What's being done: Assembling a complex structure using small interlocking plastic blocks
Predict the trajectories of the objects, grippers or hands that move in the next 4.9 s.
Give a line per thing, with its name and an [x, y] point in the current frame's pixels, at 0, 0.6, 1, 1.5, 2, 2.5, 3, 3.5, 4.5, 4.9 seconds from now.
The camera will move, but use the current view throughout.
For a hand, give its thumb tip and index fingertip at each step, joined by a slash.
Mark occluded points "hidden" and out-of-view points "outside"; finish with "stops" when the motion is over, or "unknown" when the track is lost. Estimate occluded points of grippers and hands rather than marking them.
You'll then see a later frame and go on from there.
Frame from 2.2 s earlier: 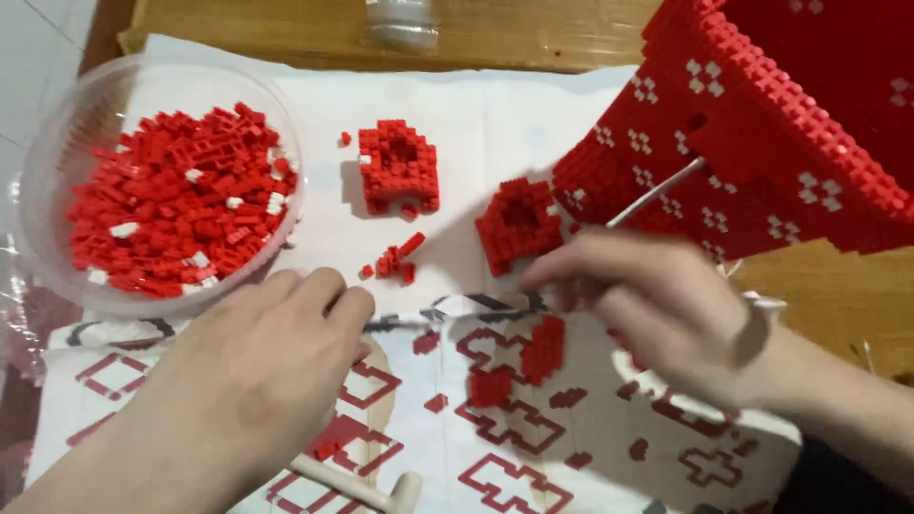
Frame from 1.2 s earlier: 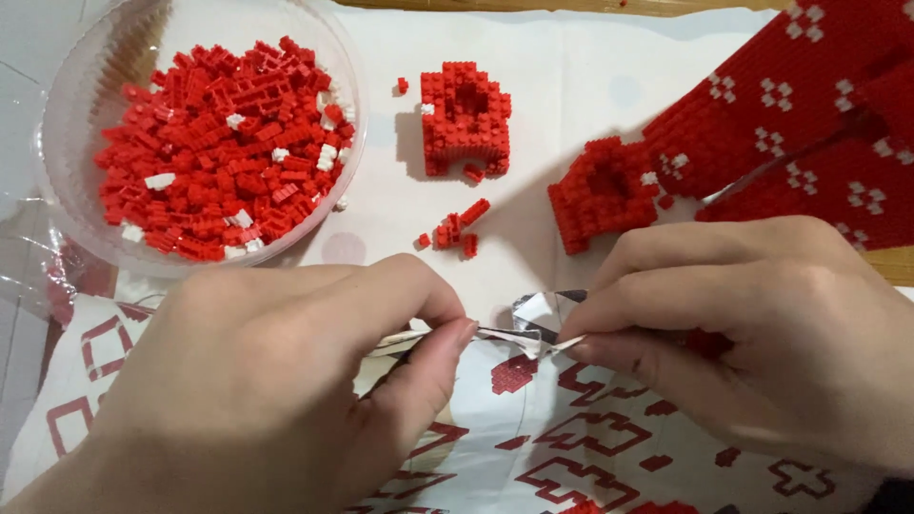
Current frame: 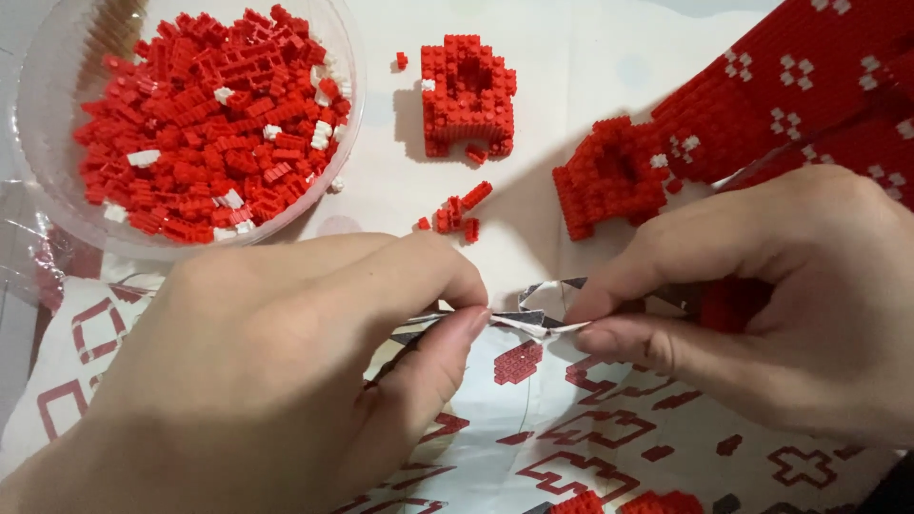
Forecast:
printed paper instruction sheet: [478, 414] [488, 406] [491, 405] [488, 402] [488, 404] [491, 401] [490, 400] [493, 402] [494, 402] [496, 411]
flat red block assembly: [731, 304] [730, 306] [729, 303] [727, 299] [721, 298] [718, 301] [711, 302] [704, 299] [694, 301] [692, 318]
left hand: [469, 330]/[467, 305] [459, 324]/[456, 299] [458, 328]/[455, 299] [463, 329]/[455, 299] [464, 327]/[456, 296] [465, 329]/[463, 299] [466, 324]/[464, 294] [466, 327]/[463, 297] [472, 332]/[471, 302] [482, 350]/[480, 315]
right hand: [604, 355]/[589, 333] [603, 355]/[579, 331] [601, 352]/[577, 324] [598, 352]/[576, 323] [597, 348]/[577, 321] [592, 351]/[570, 319] [589, 349]/[567, 318] [584, 342]/[567, 320] [589, 339]/[563, 310] [590, 354]/[568, 333]

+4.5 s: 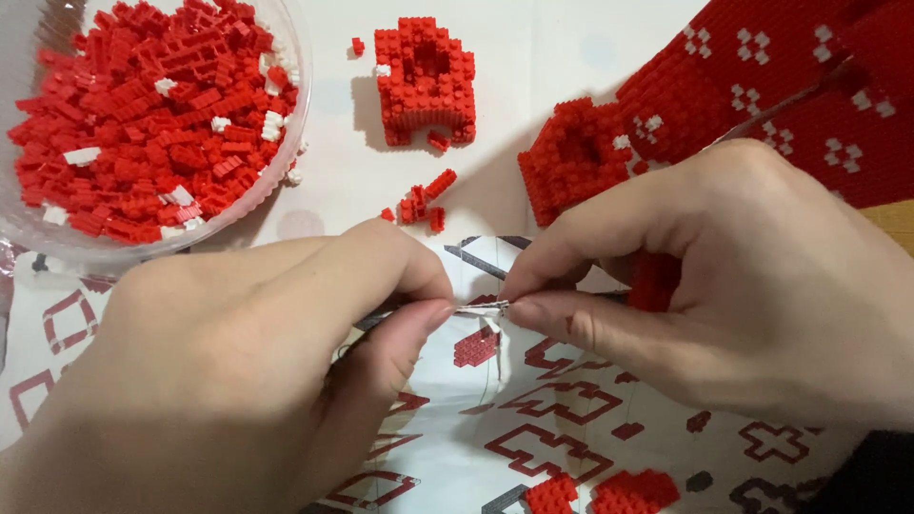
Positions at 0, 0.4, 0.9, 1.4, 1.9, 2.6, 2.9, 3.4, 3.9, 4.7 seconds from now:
printed paper instruction sheet: [454, 391] [457, 400] [456, 401] [454, 398] [474, 415] [466, 411] [465, 408] [469, 411] [465, 419] [460, 409]
flat red block assembly: [654, 280] [652, 298] [649, 300] [641, 299] [622, 298] [585, 342] [559, 346] [552, 354] [512, 346] [508, 353]
left hand: [424, 321]/[420, 291] [434, 340]/[430, 304] [427, 325]/[432, 310] [438, 326]/[438, 307] [488, 378]/[480, 284] [491, 351]/[486, 259] [481, 343]/[480, 286] [454, 339]/[507, 326] [501, 373]/[496, 350] [485, 373]/[474, 350]
right hand: [552, 323]/[526, 296] [553, 339]/[532, 318] [540, 340]/[532, 315] [539, 337]/[525, 311] [534, 334]/[523, 313] [619, 349]/[488, 269] [607, 309]/[539, 296] [603, 308]/[554, 253] [629, 229]/[612, 218] [651, 290]/[634, 264]

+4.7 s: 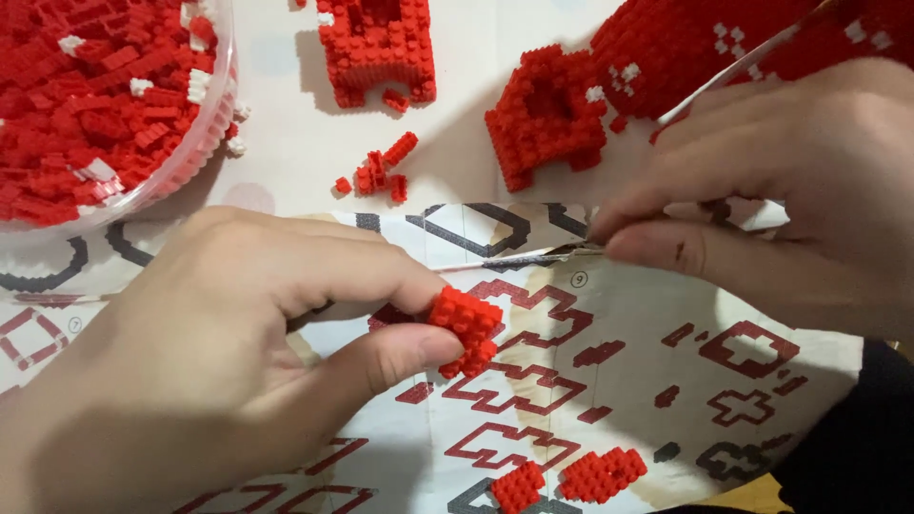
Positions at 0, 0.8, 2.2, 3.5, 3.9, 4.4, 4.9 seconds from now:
printed paper instruction sheet: [428, 388] [412, 384] [406, 398] [396, 398] stops
flat red block assembly: [466, 330] [459, 298] [438, 285] [552, 246] [621, 140] [625, 200] [647, 229]
flat red block assembly: [601, 474] [601, 474] [563, 306] [625, 326] stops
long thin red brick: [400, 147] [400, 147] [400, 147] hidden [389, 135] [517, 173] [474, 139]
left hand: [437, 354]/[431, 328] [441, 333]/[448, 285] [420, 317]/[399, 281] [443, 247]/[448, 173] [319, 167]/[327, 148] [443, 215]/[498, 148] [419, 181]/[468, 119]
right hand: [629, 255]/[612, 228] [521, 296]/[480, 230] [611, 301]/[540, 257] [579, 255]/[552, 240] [646, 136]/[616, 123] [629, 235]/[604, 158] [653, 267]/[638, 194]

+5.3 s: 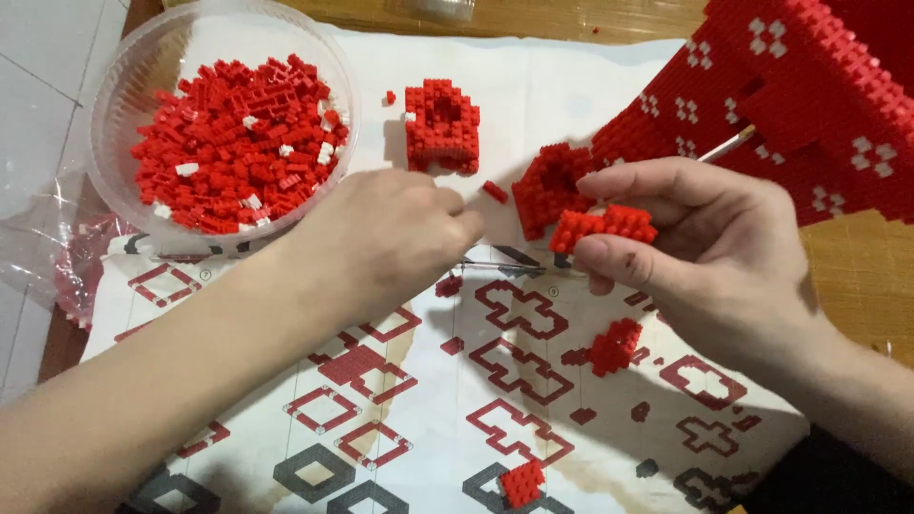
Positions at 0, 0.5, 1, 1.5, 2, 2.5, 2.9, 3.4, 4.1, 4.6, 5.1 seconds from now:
flat red block assembly: [603, 228] [609, 240] [604, 224] [540, 137] [536, 151] [535, 147] [529, 136] [564, 194] [490, 238] [506, 304] [512, 309]
flat red block assembly: [614, 347] [614, 347] [614, 347] [614, 347] [614, 347] [614, 347] [614, 347] [614, 347] [614, 347] [561, 312] [571, 306]
left hand: [442, 233]/[453, 231] [538, 253]/[562, 218] [521, 233]/[549, 200] [430, 147]/[452, 105] [418, 153]/[451, 115] [439, 148]/[460, 109] [428, 131]/[456, 84] [443, 186]/[468, 143] [424, 223]/[438, 199] [485, 322]/[511, 264] [484, 327]/[520, 265]
right hand: [600, 244]/[588, 190] [611, 259]/[603, 201] [598, 239]/[598, 186] [525, 157]/[535, 89] [518, 174]/[534, 108] [510, 162]/[527, 103] [507, 157]/[524, 99] [533, 213]/[558, 146] [606, 322]/[608, 253] [598, 322]/[582, 294] [611, 295]/[604, 273]

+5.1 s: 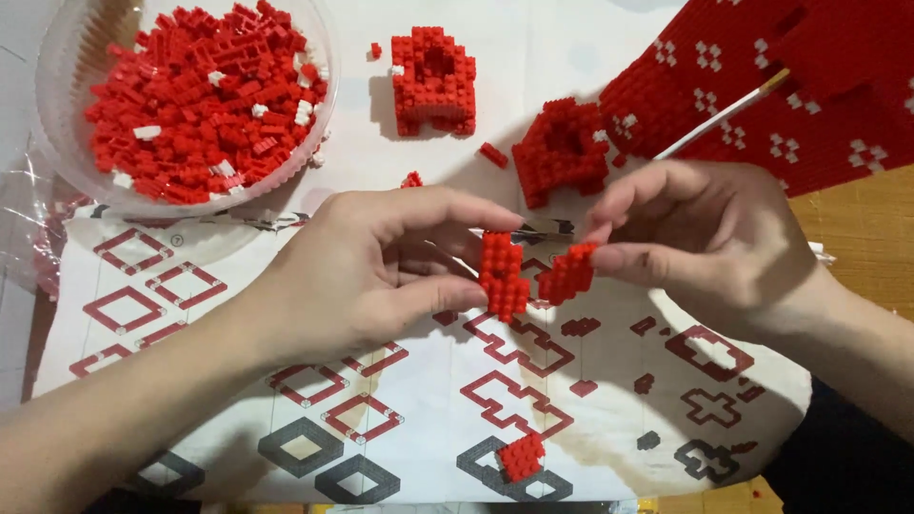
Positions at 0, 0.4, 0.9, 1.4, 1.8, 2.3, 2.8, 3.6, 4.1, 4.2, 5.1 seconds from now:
printed paper instruction sheet: [428, 364] [428, 364] [428, 364] [428, 364] [428, 364] [428, 364] [440, 322] [432, 314] [435, 321] [434, 321] [430, 312]
flat red block assembly: [503, 276] [506, 277] [506, 286] [504, 295] [485, 277] [437, 257] [391, 301] stops
flat red block assembly: [568, 273] [570, 283] [581, 292] [585, 296] [611, 253] [666, 224] [619, 260] [574, 289] [578, 285] [576, 283] [565, 283]
left hand: [472, 296]/[512, 227] [473, 317]/[515, 224] [477, 330]/[514, 227] [477, 342]/[516, 234] [463, 318]/[499, 233] [405, 288]/[438, 216] [387, 303]/[409, 206] [420, 244]/[412, 219] [392, 245]/[410, 222] [398, 248]/[413, 223] [404, 249]/[412, 214]
right hand: [611, 259]/[604, 236] [617, 247]/[603, 219] [636, 285]/[620, 238] [628, 311]/[615, 248] [635, 253]/[605, 232] [681, 230]/[663, 208] [622, 258]/[608, 244] [571, 300]/[572, 271] [579, 304]/[581, 284] [579, 299]/[575, 281] [578, 304]/[568, 269]

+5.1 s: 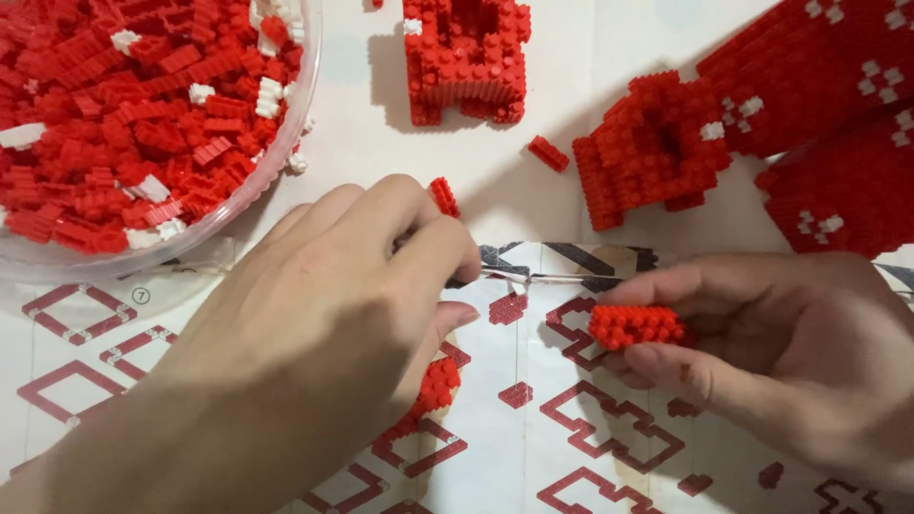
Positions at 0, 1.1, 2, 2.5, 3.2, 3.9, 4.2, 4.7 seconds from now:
printed paper instruction sheet: [486, 408] [537, 436] [487, 414] [498, 413] [503, 415] [500, 411] stops
flat red block assembly: [637, 326] [691, 318] [633, 309] [626, 332] [620, 341] [655, 335] [646, 341] [679, 324]
left hand: [444, 315]/[452, 261] [638, 341]/[647, 323] [426, 291]/[423, 269] [448, 222]/[394, 304] [414, 306]/[460, 241] [428, 269]/[466, 237] [424, 252]/[452, 254] [454, 285]/[453, 255]
right hand: [661, 359]/[640, 307] [690, 354]/[696, 307] [673, 345]/[631, 246] [639, 380]/[613, 276] [638, 391]/[627, 276] [707, 314]/[699, 292] [709, 315]/[696, 298] [732, 323]/[716, 307]

